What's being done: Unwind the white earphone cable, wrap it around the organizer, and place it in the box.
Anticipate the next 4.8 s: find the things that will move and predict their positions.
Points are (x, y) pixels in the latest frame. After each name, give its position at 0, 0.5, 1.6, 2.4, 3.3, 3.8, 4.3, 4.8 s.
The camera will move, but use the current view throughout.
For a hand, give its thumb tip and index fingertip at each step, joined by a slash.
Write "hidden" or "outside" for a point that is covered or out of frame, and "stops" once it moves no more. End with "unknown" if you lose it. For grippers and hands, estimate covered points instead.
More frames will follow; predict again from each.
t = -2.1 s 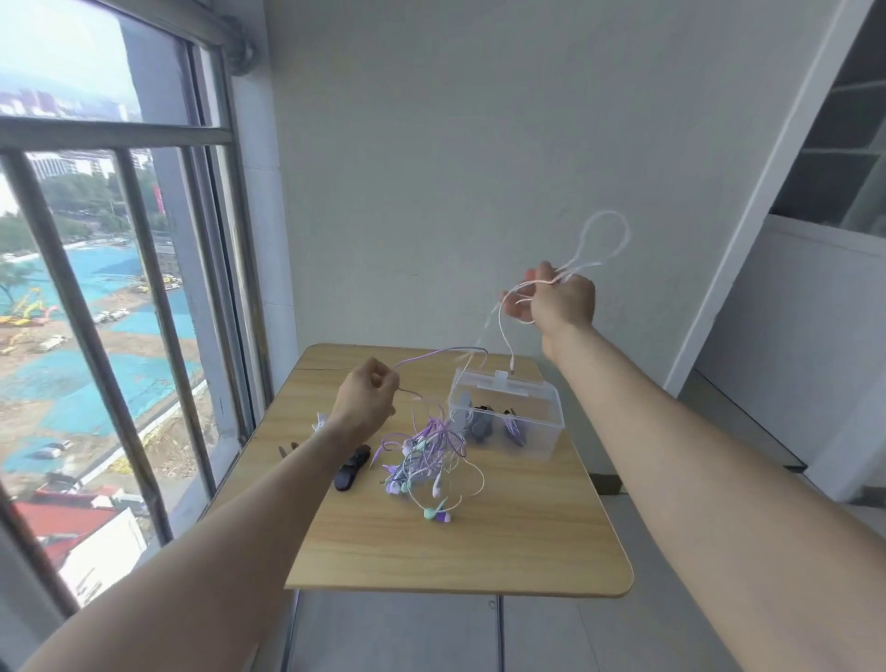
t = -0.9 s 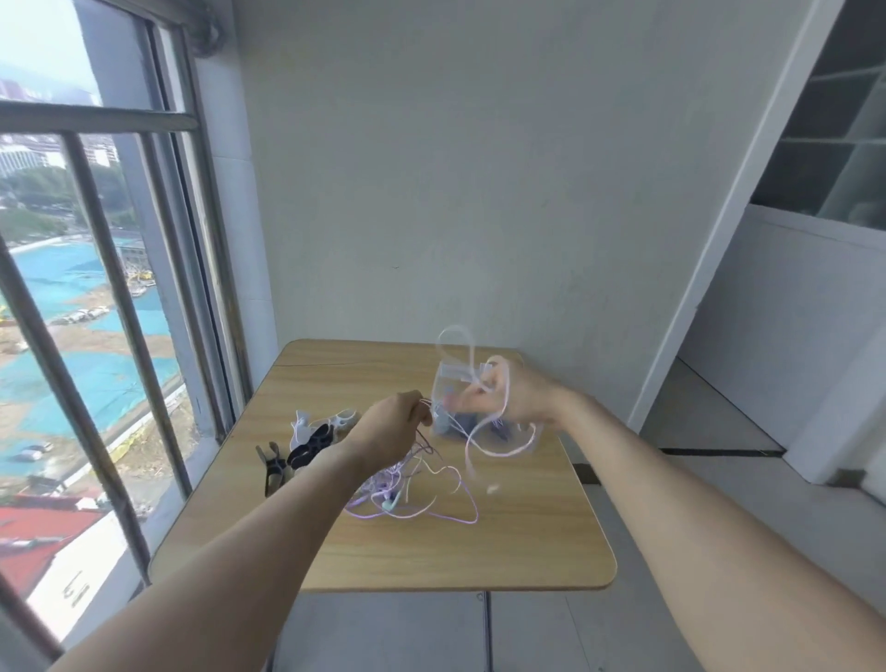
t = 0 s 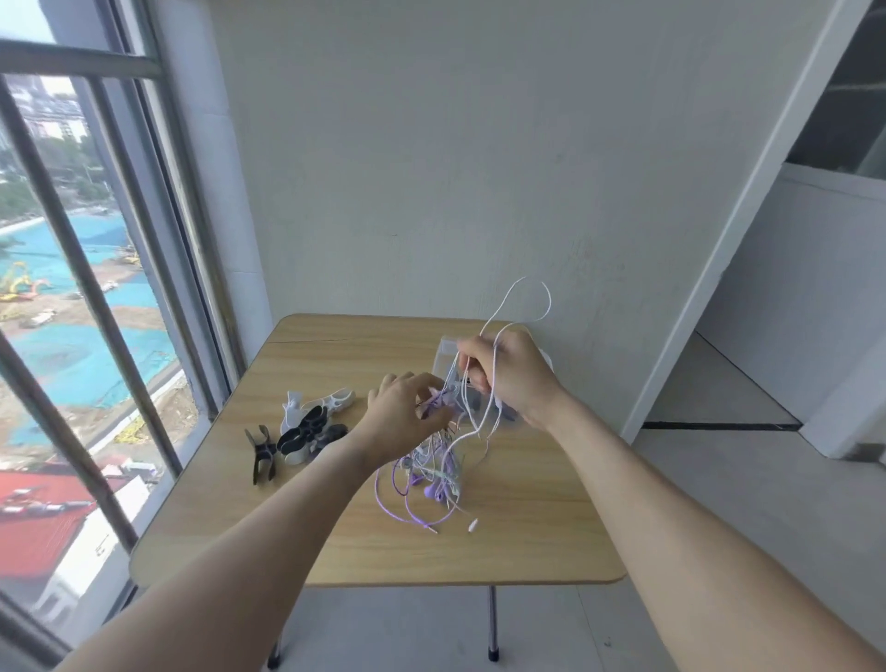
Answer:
white earphones: (491, 363) (498, 392) (504, 375) (499, 389) (494, 430) (518, 477) (510, 481) (495, 483)
tangled bunch of purple and green earphones: (432, 464) (422, 453) (428, 441) (416, 445) (436, 513) stops
left hand: (456, 411)/(444, 409) (416, 376)/(420, 389) (431, 387)/(426, 380) (412, 379)/(411, 389) (470, 451)/(463, 466) (467, 483)/(460, 482) (467, 498)/(454, 486) (461, 493)/(456, 483)
right hand: (466, 346)/(471, 375) (478, 364)/(484, 386) (497, 325)/(498, 337) (480, 340)/(475, 367) (478, 396)/(480, 394) (468, 476)/(505, 476) (457, 497)/(489, 478) (460, 499)/(466, 497)

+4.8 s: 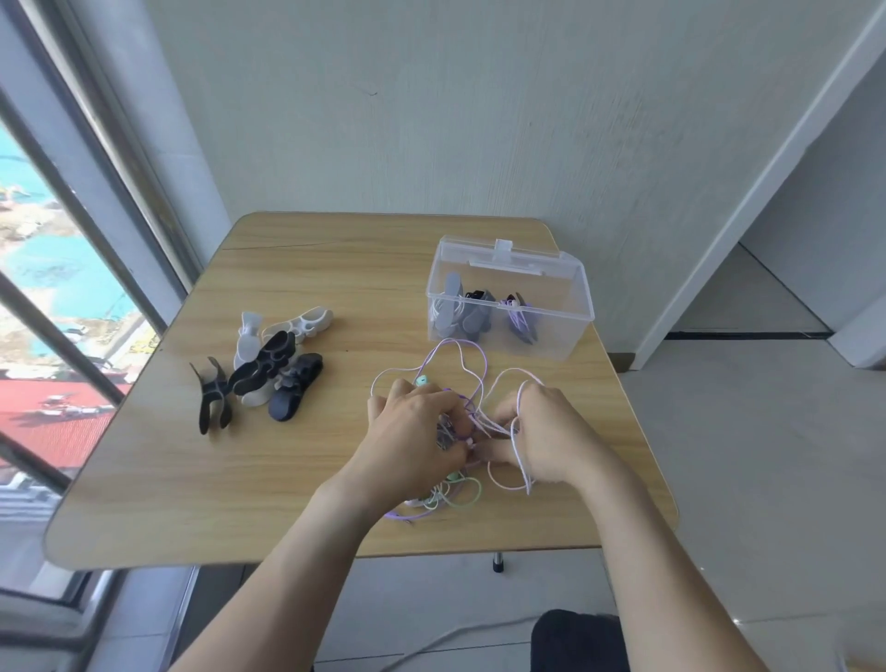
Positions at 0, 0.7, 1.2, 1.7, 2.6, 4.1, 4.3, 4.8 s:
white earphones: (512, 430) (506, 404) (523, 418) (568, 383) (563, 395) (544, 418) (480, 380) (498, 378)
tangled bunch of purple and green earphones: (443, 464) (425, 461) (421, 450) (381, 385) (358, 366) stops
left hand: (469, 441)/(462, 430) (456, 415)/(442, 428) (425, 386)/(429, 394) (339, 338)/(326, 318) (540, 503)/(525, 450) (453, 389)/(468, 408) (460, 392)/(467, 423) (440, 387)/(435, 417)
right hand: (468, 448)/(475, 448) (463, 374)/(446, 392) (478, 431)/(484, 425) (537, 367)/(537, 382) (524, 374)/(525, 362) (524, 388)/(545, 389) (467, 422)/(457, 404) (550, 326)/(533, 351)

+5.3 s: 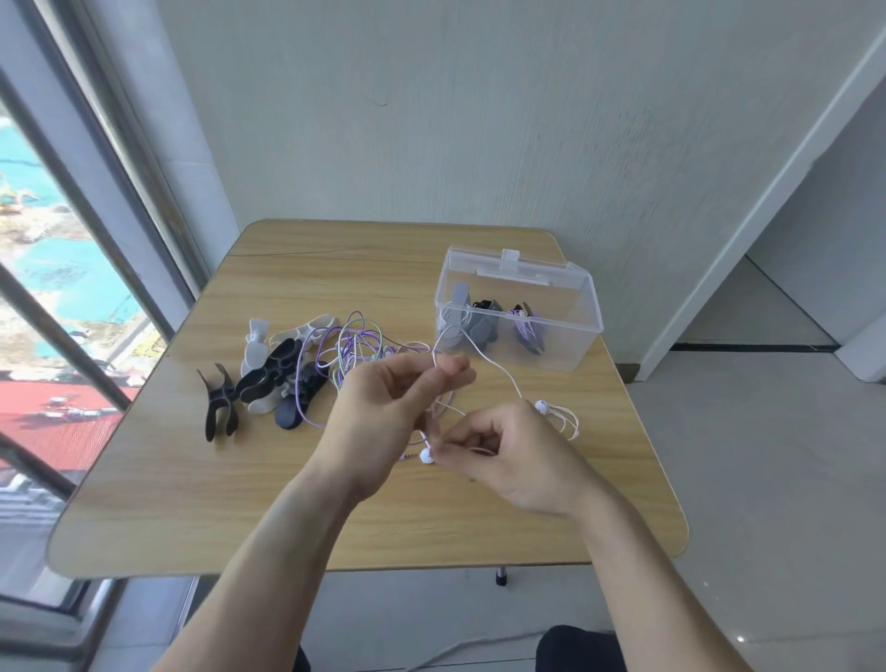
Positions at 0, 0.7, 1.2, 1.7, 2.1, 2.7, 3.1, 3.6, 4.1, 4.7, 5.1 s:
white earphones: (478, 402) (485, 416) (424, 373) (483, 395) (440, 393) (444, 413) (455, 366) (457, 428) (448, 400) (390, 381) (498, 402)
left hand: (442, 374)/(458, 376) (472, 430)/(480, 442) (373, 331)/(383, 310) (457, 408)/(475, 428) (364, 335)/(371, 345) (427, 425)/(447, 442) (356, 335)/(347, 356) (416, 359)/(438, 370) (428, 370)/(397, 425) (400, 357)/(390, 367) (397, 347)/(383, 414)
right hand: (431, 450)/(437, 464) (495, 392)/(507, 396) (462, 406)/(461, 428) (510, 370)/(491, 388) (467, 413)/(447, 426) (464, 403)/(459, 435) (495, 373)/(508, 415) (401, 470)/(444, 506) (450, 397)/(452, 428) (416, 439)/(442, 475) (494, 407)/(507, 400)

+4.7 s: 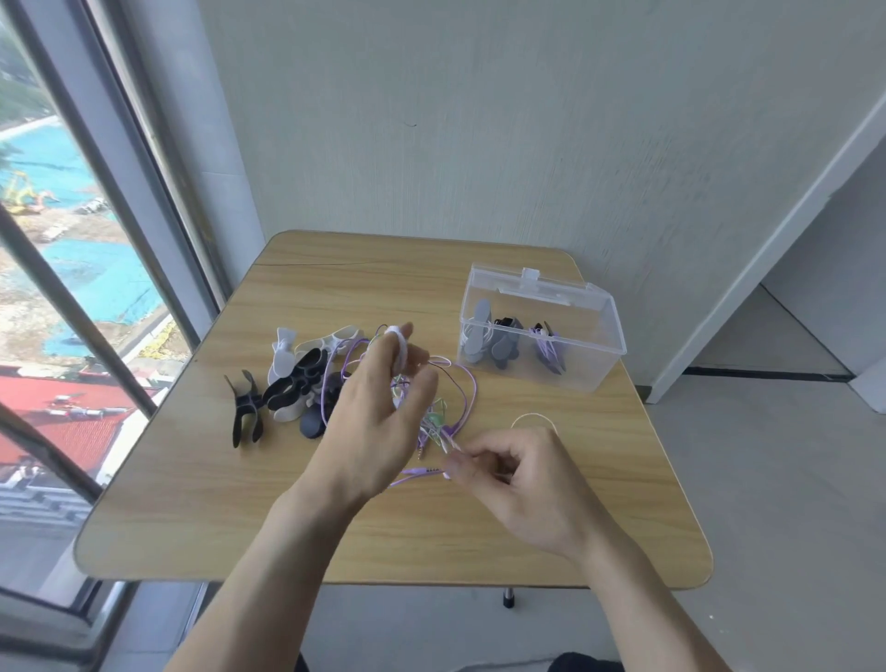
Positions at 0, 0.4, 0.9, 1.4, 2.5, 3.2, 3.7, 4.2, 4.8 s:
white earphones: (422, 395) (528, 420) (529, 376) (483, 429) (467, 395) (506, 428) (418, 364) (475, 397) (459, 427)
left hand: (432, 372)/(422, 382) (431, 362)/(415, 428) (354, 338)/(338, 371) (448, 382)/(415, 415) (446, 355)/(443, 402) (497, 413)/(469, 464) (397, 328)/(434, 344) (473, 394)/(459, 426) (448, 398)/(460, 455)
right hand: (447, 454)/(472, 492) (522, 425)/(535, 419) (593, 400)/(610, 385) (475, 418)/(467, 431) (486, 413)/(475, 438) (519, 406)/(509, 443) (469, 420)/(456, 443) (475, 416)/(478, 412) (448, 423)/(438, 394)

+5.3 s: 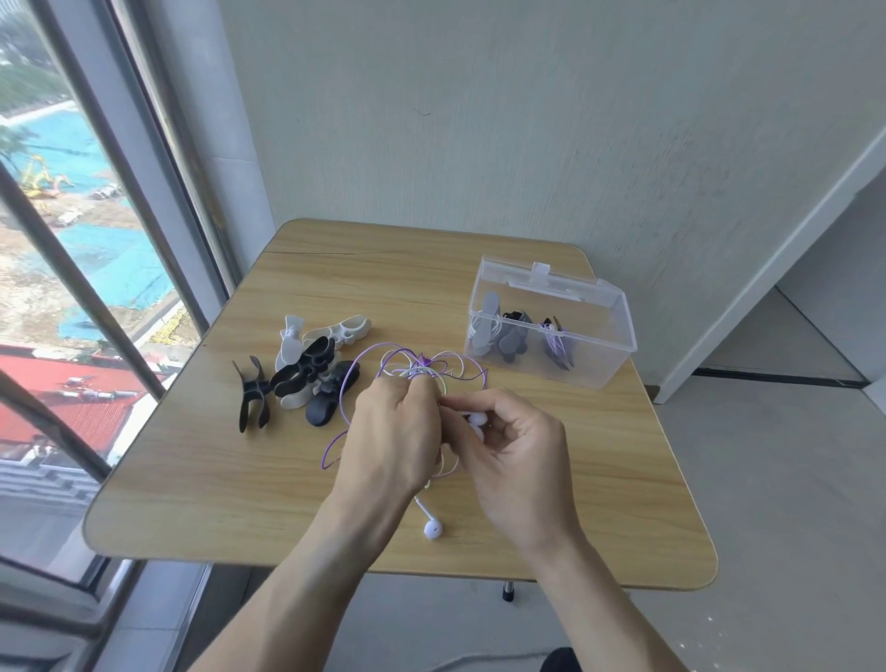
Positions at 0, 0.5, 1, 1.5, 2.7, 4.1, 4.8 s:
white earphones: (460, 416) (440, 428) (457, 421) (435, 403) (427, 411) (450, 410) (499, 389)
black cable organizer clip: (253, 392) (253, 392) (253, 392) (253, 392) (440, 366) (441, 374) (466, 380)
left hand: (425, 398)/(414, 432) (415, 409)/(380, 409) (434, 385)/(436, 372) (402, 380)/(379, 343) (414, 396)/(441, 360) (459, 357)/(453, 374) (474, 386)/(463, 339)
right hand: (437, 417)/(438, 410) (413, 429)/(431, 431) (441, 410)/(428, 406) (438, 399)/(433, 410) (454, 392)/(443, 426) (450, 387)/(422, 408) (484, 397)/(493, 407)

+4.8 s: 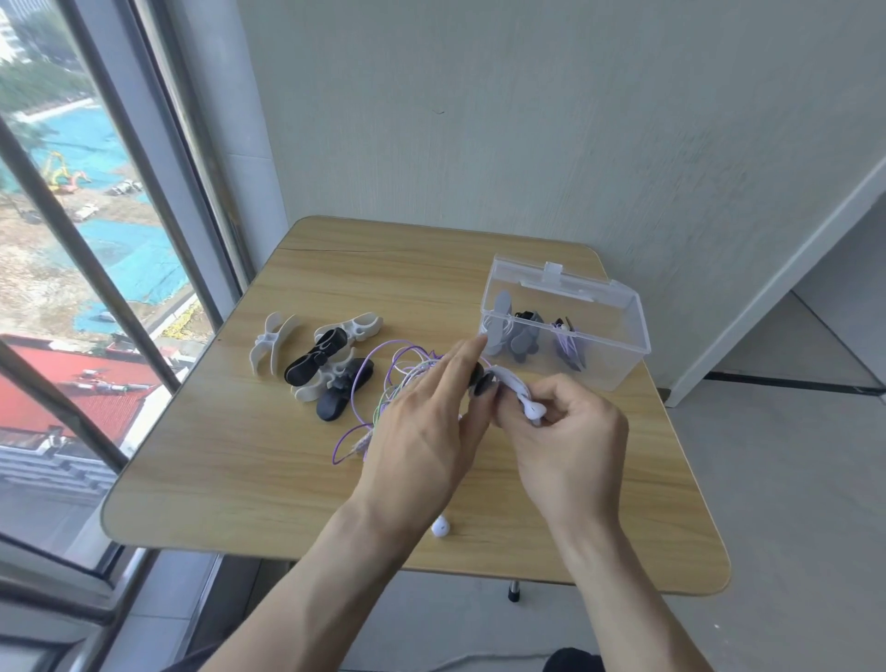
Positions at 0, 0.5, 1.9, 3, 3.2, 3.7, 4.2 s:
black cable organizer clip: (480, 378) (478, 382) (473, 396) (491, 375) (494, 386) (496, 375) (506, 377)
left hand: (488, 385)/(477, 338) (467, 412)/(469, 339) (487, 402)/(482, 364) (497, 388)/(500, 353) (497, 384)/(504, 370) (474, 357)/(504, 377) (461, 361)/(506, 379)
right hand: (497, 396)/(505, 406) (489, 404)/(512, 426) (499, 411)/(502, 405) (524, 387)/(520, 368) (526, 384)/(519, 366) (541, 365)/(528, 360) (550, 356)/(549, 367)

